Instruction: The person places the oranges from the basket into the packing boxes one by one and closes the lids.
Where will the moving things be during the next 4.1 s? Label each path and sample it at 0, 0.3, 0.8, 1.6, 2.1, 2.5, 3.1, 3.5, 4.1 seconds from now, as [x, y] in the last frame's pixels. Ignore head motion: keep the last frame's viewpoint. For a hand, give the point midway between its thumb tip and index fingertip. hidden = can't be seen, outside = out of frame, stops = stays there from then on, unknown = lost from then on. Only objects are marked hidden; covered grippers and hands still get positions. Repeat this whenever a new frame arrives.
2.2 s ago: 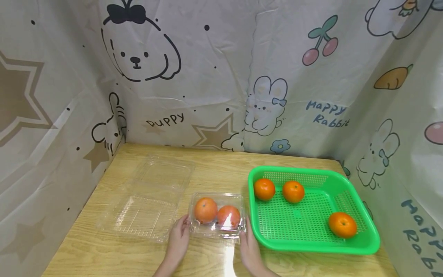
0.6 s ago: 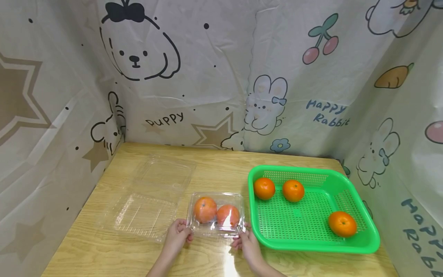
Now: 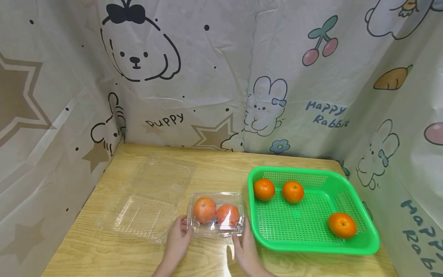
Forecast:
clear plastic box with two oranges: [216, 214] [216, 214] [216, 213] [216, 209] [216, 204] [216, 198] [217, 190] [218, 187] [218, 180]
left hand: [187, 219] [188, 217] [201, 221] [201, 216] [201, 209] [202, 203] [203, 193] [203, 189] [205, 182]
right hand: [234, 219] [227, 217] [221, 217] [220, 214] [220, 207] [220, 202] [220, 194] [220, 190] [221, 183]

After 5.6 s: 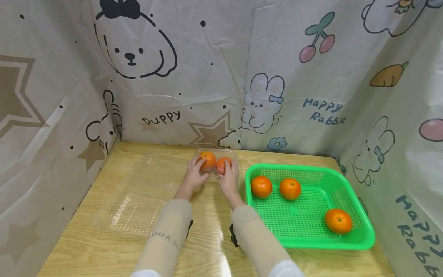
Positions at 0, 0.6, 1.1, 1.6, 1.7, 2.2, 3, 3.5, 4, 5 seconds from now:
left hand: [203, 165] [203, 164] [203, 164] [200, 165] [200, 166] [189, 171] [143, 180] [115, 191] [106, 200] [109, 206]
right hand: [218, 167] [218, 165] [217, 166] [217, 167] [217, 168] [212, 176] [196, 183] [189, 182] [184, 182] [177, 183]

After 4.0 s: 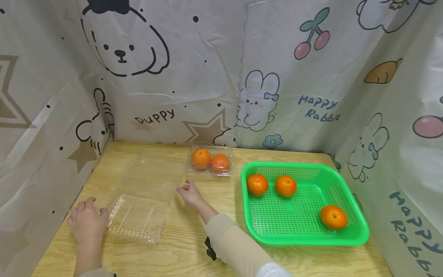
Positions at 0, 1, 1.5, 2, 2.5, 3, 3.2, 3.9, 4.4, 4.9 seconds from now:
open clear plastic clamshell box: [143, 197] [143, 195] [144, 195] [148, 193] [155, 192] [162, 192] [165, 191] [175, 190] [182, 189] [188, 188]
left hand: [99, 202] [102, 208] [102, 208] [107, 210] [117, 211] [125, 211] [127, 211] [137, 210] [143, 212] [150, 213]
right hand: [179, 182] [172, 182] [171, 182] [175, 181] [181, 181] [188, 181] [190, 181] [199, 179] [205, 178] [211, 178]

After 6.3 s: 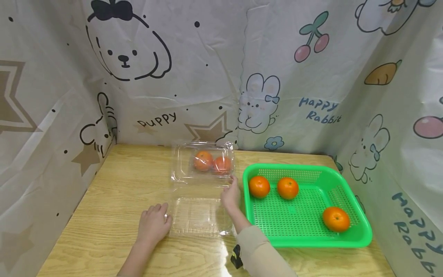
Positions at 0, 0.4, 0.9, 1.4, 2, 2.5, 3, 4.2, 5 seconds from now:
right hand: [224, 180] [225, 182] [221, 179] [237, 174] [249, 179] [248, 181] [249, 183] [250, 182] [248, 176]

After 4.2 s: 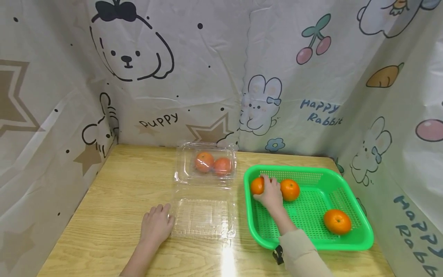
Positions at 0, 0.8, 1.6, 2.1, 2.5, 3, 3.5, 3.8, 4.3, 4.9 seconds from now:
orange: [260, 186] [257, 180] [234, 183] [220, 189] [208, 195] [198, 199] [192, 202] [188, 203] [186, 204] [184, 203]
right hand: [251, 183] [249, 177] [227, 181] [213, 187] [202, 192] [192, 198] [186, 201] [182, 202] [179, 203] [178, 201]

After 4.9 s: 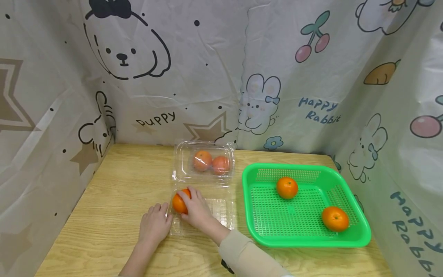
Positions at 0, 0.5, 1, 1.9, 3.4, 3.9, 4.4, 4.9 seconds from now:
right hand: [177, 200] [176, 200] [179, 199] [213, 186] [273, 182] stops

